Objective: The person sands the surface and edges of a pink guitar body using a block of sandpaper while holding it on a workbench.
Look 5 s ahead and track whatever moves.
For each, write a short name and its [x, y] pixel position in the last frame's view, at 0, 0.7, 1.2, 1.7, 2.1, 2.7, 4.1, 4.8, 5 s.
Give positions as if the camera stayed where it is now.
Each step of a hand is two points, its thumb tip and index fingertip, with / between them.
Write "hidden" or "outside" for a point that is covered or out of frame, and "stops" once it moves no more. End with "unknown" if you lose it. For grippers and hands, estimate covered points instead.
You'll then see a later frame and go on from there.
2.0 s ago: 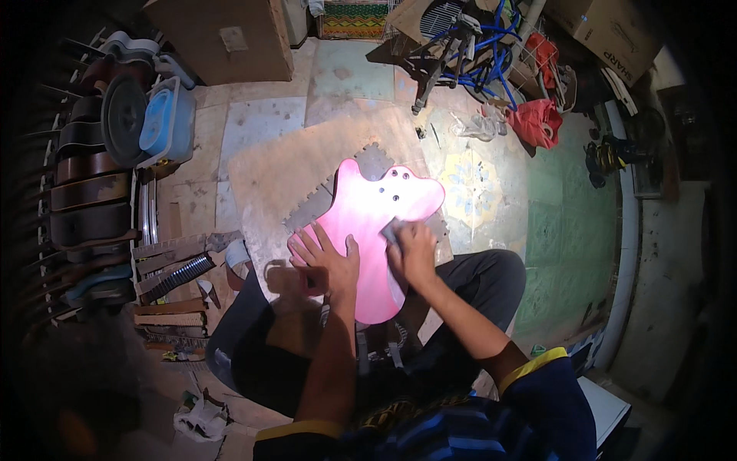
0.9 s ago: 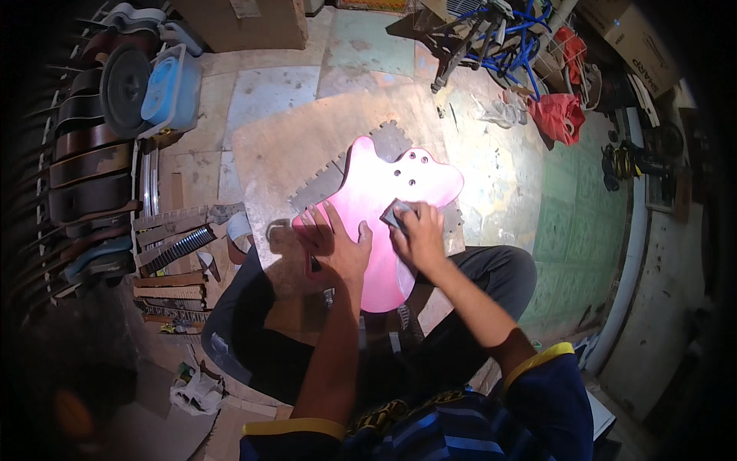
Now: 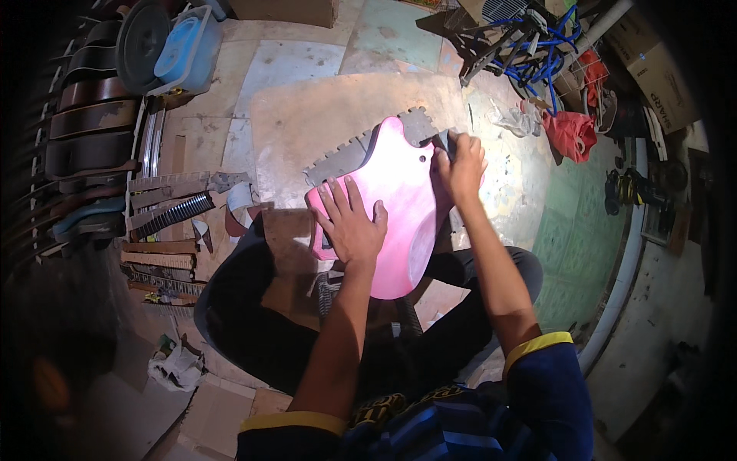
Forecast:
gray sandpaper block: [447, 143] [439, 147] [415, 162] [407, 166] [425, 152] [420, 151] [426, 147] [462, 161] [410, 198]
right hand: [443, 152]/[452, 135] [434, 156]/[445, 141] [415, 176]/[420, 160] [406, 181]/[413, 164] [424, 167]/[432, 152] [420, 163]/[428, 147] [428, 156]/[438, 140] [442, 176]/[452, 165] [420, 204]/[428, 189]

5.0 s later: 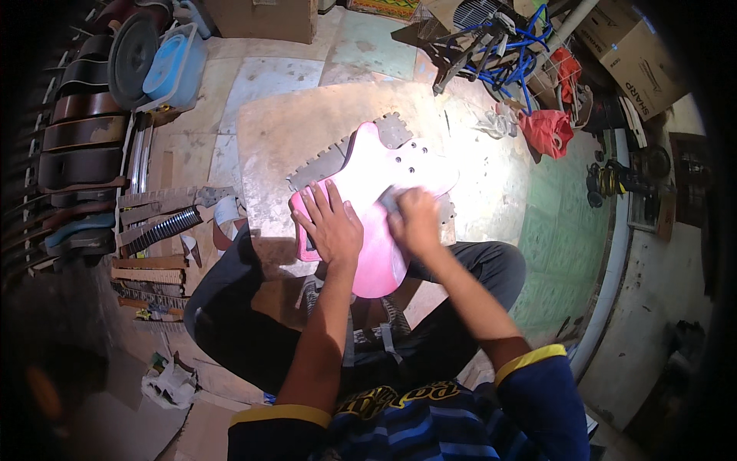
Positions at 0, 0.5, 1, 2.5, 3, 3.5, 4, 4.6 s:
gray sandpaper block: [391, 201] [455, 170] [407, 202] [416, 209] [462, 184] [429, 203] [458, 167] [441, 164]
left hand: [346, 205]/[326, 183] [347, 204]/[328, 181] [346, 205]/[327, 182] [345, 207]/[326, 184] [344, 207]/[326, 185] [345, 209]/[325, 187] [358, 213]/[341, 184] [359, 213]/[342, 183]
right hand: [402, 206]/[409, 191] [442, 183]/[453, 171] [405, 216]/[417, 202] [422, 217]/[431, 199] [449, 197]/[460, 184] [432, 208]/[442, 190] [450, 178]/[461, 166] [437, 172]/[445, 160]

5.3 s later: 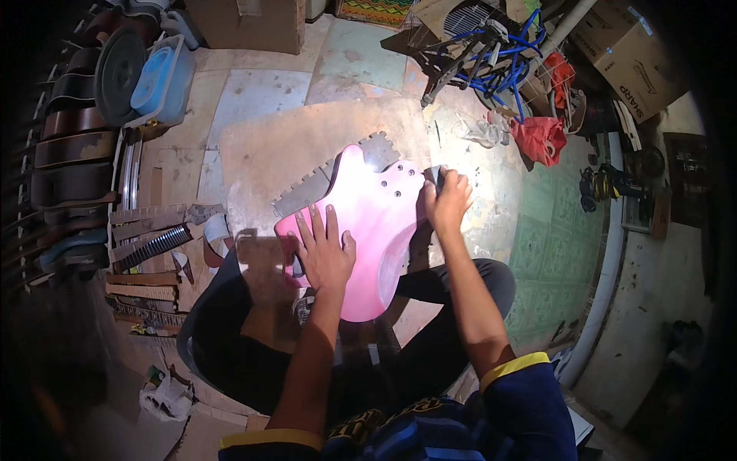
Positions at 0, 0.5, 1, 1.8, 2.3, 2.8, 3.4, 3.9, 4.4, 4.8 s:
pink guitar body: [355, 227] [354, 228] [353, 229] [353, 228] [352, 229] [354, 229] [351, 227] [333, 200] stops
gray sandpaper block: [436, 176] [397, 200] [411, 182] [428, 200] [430, 192] [410, 169] [438, 192] [421, 220] [411, 232] [396, 238]
left hand: [345, 235]/[328, 207] [340, 235]/[324, 206] [344, 236]/[327, 206] [346, 237]/[325, 208] [346, 237]/[325, 207] [344, 235]/[326, 205] [324, 284]/[288, 280] [297, 221]/[257, 197] [361, 245]/[323, 172] [360, 252]/[329, 176]
right hand: [422, 193]/[433, 179] [403, 208]/[409, 192] [408, 198]/[416, 180] [423, 207]/[432, 189] [425, 198]/[430, 179] [413, 184]/[419, 165] [442, 184]/[444, 175] [413, 223]/[421, 213] [410, 251]/[412, 229] [398, 254]/[398, 234]

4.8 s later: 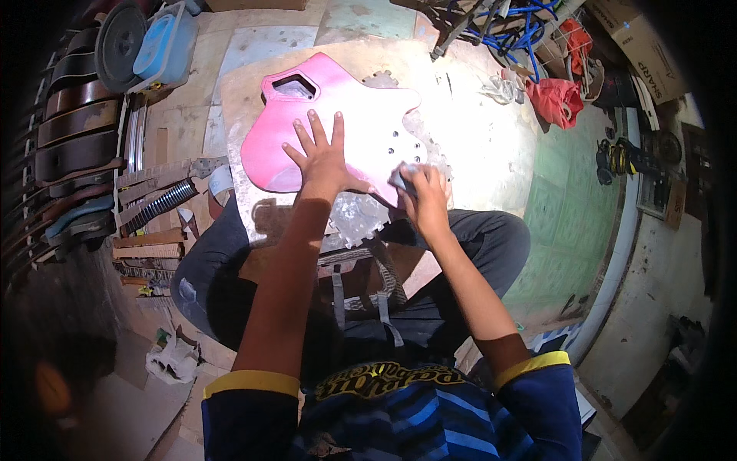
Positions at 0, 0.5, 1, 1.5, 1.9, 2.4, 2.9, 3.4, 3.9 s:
gray sandpaper block: [403, 177] [408, 199] [377, 168] [407, 201] [406, 202] [376, 168] [395, 198] [408, 190] [417, 171]
left hand: [365, 192]/[333, 113] [349, 196]/[343, 117] [346, 194]/[344, 117] unknown
right hand: [405, 195]/[405, 173] [406, 209]/[402, 189] [386, 191]/[379, 171] [410, 214]/[406, 194] [406, 213]/[402, 192] [385, 190]/[381, 168] [394, 210]/[392, 189] [409, 199]/[413, 180] [418, 190]/[424, 170]

